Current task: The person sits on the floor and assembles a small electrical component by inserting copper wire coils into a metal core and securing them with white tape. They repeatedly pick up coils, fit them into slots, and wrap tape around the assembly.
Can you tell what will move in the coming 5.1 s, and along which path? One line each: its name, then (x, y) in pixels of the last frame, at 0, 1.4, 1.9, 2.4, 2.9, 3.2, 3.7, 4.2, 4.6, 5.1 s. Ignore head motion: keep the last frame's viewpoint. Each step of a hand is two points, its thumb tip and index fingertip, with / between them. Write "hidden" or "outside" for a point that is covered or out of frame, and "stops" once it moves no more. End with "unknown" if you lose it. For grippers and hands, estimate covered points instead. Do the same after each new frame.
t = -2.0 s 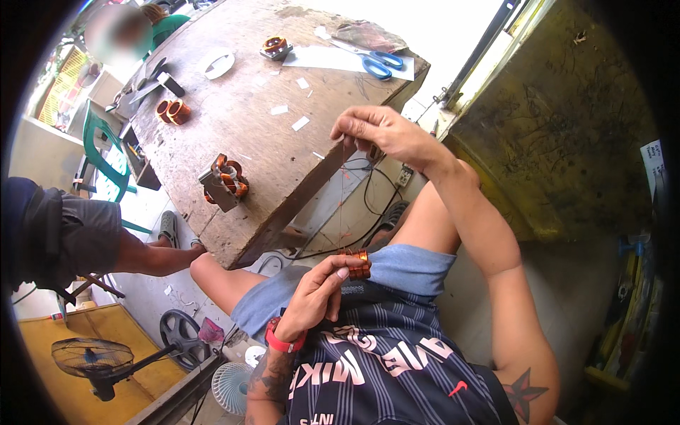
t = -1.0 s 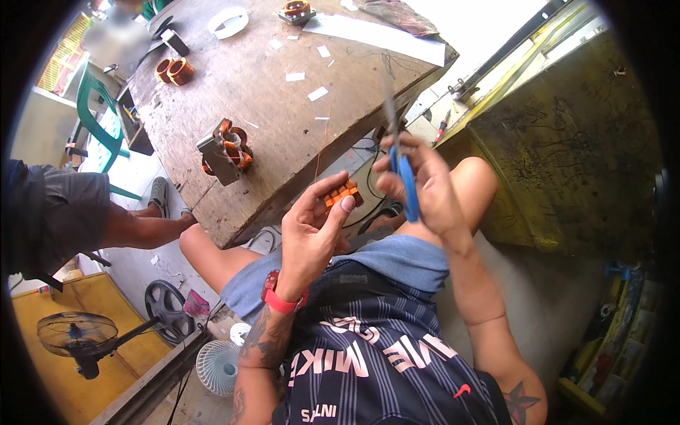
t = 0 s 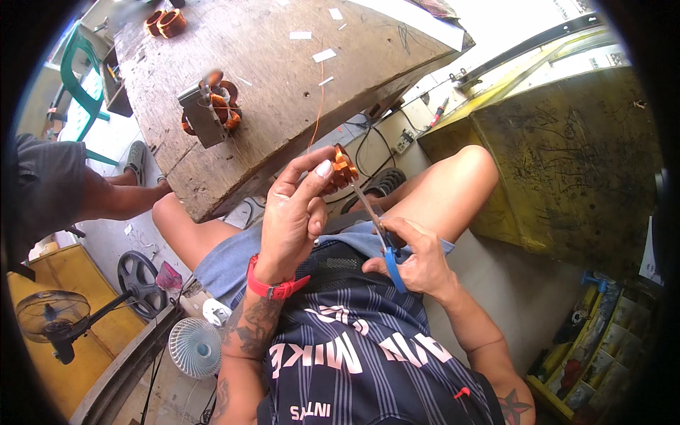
blue-handled scissors: (382, 236) (378, 232) (370, 233) (372, 234) (366, 242) (365, 242) (366, 242) (455, 142) (414, 15) (421, 16)
bunch of copper wire coils: (340, 168) (338, 175) (336, 170) (344, 176) (333, 165) (332, 166) (339, 169) (331, 171) (335, 181) (328, 157)
left hand: (320, 166)/(331, 154) (317, 174)/(331, 153) (308, 172)/(321, 153) (322, 178)/(336, 160) (298, 178)/(310, 155) (300, 179)/(312, 156) (311, 181)/(324, 162) (304, 178)/(308, 143) (345, 192)/(339, 174) (326, 165)/(320, 149)
right hand: (361, 268)/(379, 225) (354, 264)/(371, 227) (351, 265)/(367, 225) (350, 261)/(365, 225) (346, 273)/(360, 232) (345, 269)/(358, 231) (342, 268)/(354, 234) (419, 151)/(444, 103) (408, 10)/(418, 5) (352, 210)/(348, 190)

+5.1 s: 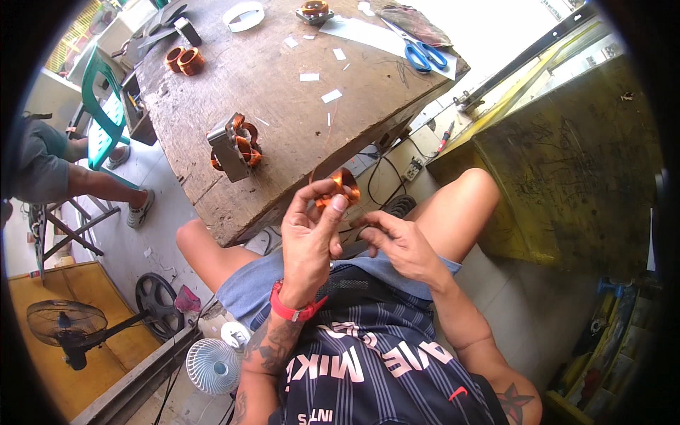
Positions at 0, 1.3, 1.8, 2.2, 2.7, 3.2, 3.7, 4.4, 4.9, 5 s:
bunch of copper wire coils: (339, 189) hidden (271, 66) (262, 63) (265, 47) (270, 69) (273, 60) (271, 63) stops
left hand: (337, 197)/(332, 182) (238, 17)/(257, 11) (262, 74)/(292, 32) (182, 104)/(162, 80) (169, 206)/(148, 187) (265, 307)/(280, 282) (258, 96)/(288, 63) (262, 81)/(272, 70) stops
right hand: (362, 236)/(359, 218) (347, 150)/(342, 129) (313, 93)/(308, 75) (266, 80)/(266, 59) (274, 48)/(272, 46) (272, 104)/(284, 92) (272, 97)/(270, 96) (269, 99)/(273, 100) (274, 110)/(269, 99) (281, 107)/(277, 94)

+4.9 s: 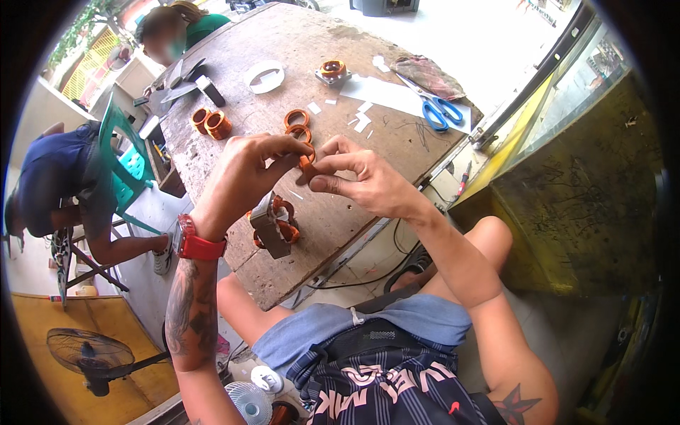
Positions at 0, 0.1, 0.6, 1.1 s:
left hand: (295, 162)/(302, 150) (294, 160)/(301, 148) (300, 187)/(295, 144) (305, 158)/(274, 118)
right hand: (309, 193)/(303, 178) (315, 188)/(309, 173) (319, 148)/(304, 145) (309, 176)/(306, 160)

